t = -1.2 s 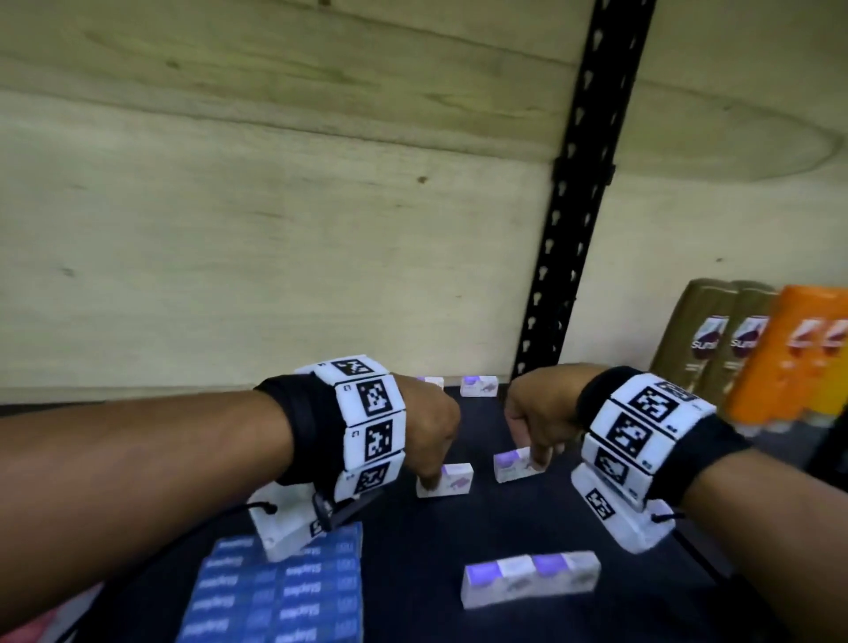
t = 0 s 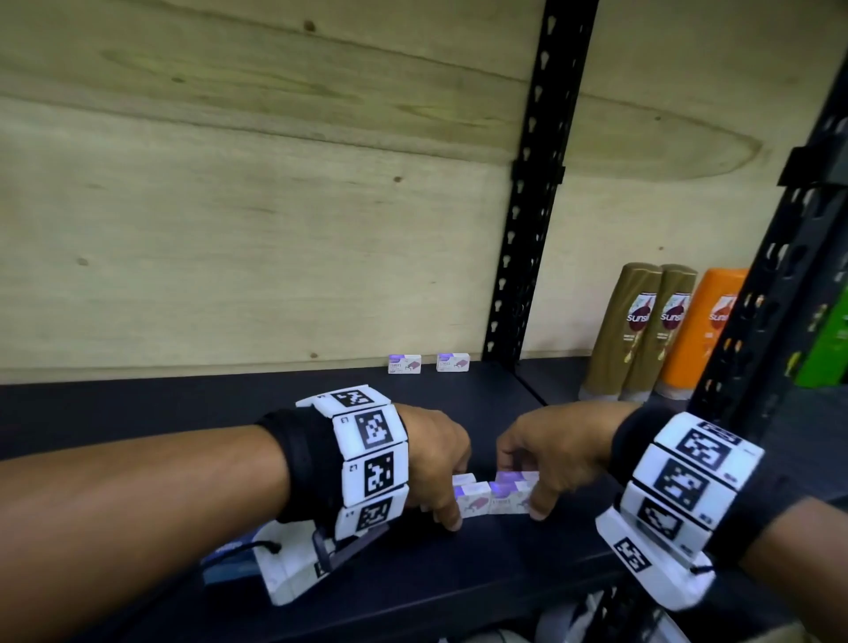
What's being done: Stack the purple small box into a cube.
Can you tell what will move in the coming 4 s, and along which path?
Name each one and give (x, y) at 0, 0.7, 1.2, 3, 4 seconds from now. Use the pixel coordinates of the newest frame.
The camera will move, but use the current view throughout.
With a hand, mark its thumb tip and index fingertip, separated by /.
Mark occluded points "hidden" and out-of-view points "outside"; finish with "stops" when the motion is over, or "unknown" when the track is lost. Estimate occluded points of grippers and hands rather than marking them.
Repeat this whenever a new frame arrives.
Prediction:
small purple and white box: (404, 363) (404, 363) (404, 363) (404, 385) (427, 479)
small purple and white box: (453, 362) (453, 362) (453, 362) (465, 386) (525, 468)
left hand: (462, 518)/(448, 488) (463, 532)/(460, 482) (401, 374)/(391, 359) (392, 374)/(383, 372) (398, 494)/(413, 473)
right hand: (534, 519)/(506, 486) (528, 518)/(493, 474) (470, 384)/(485, 377) (482, 391)/(478, 382) (563, 499)/(521, 466)

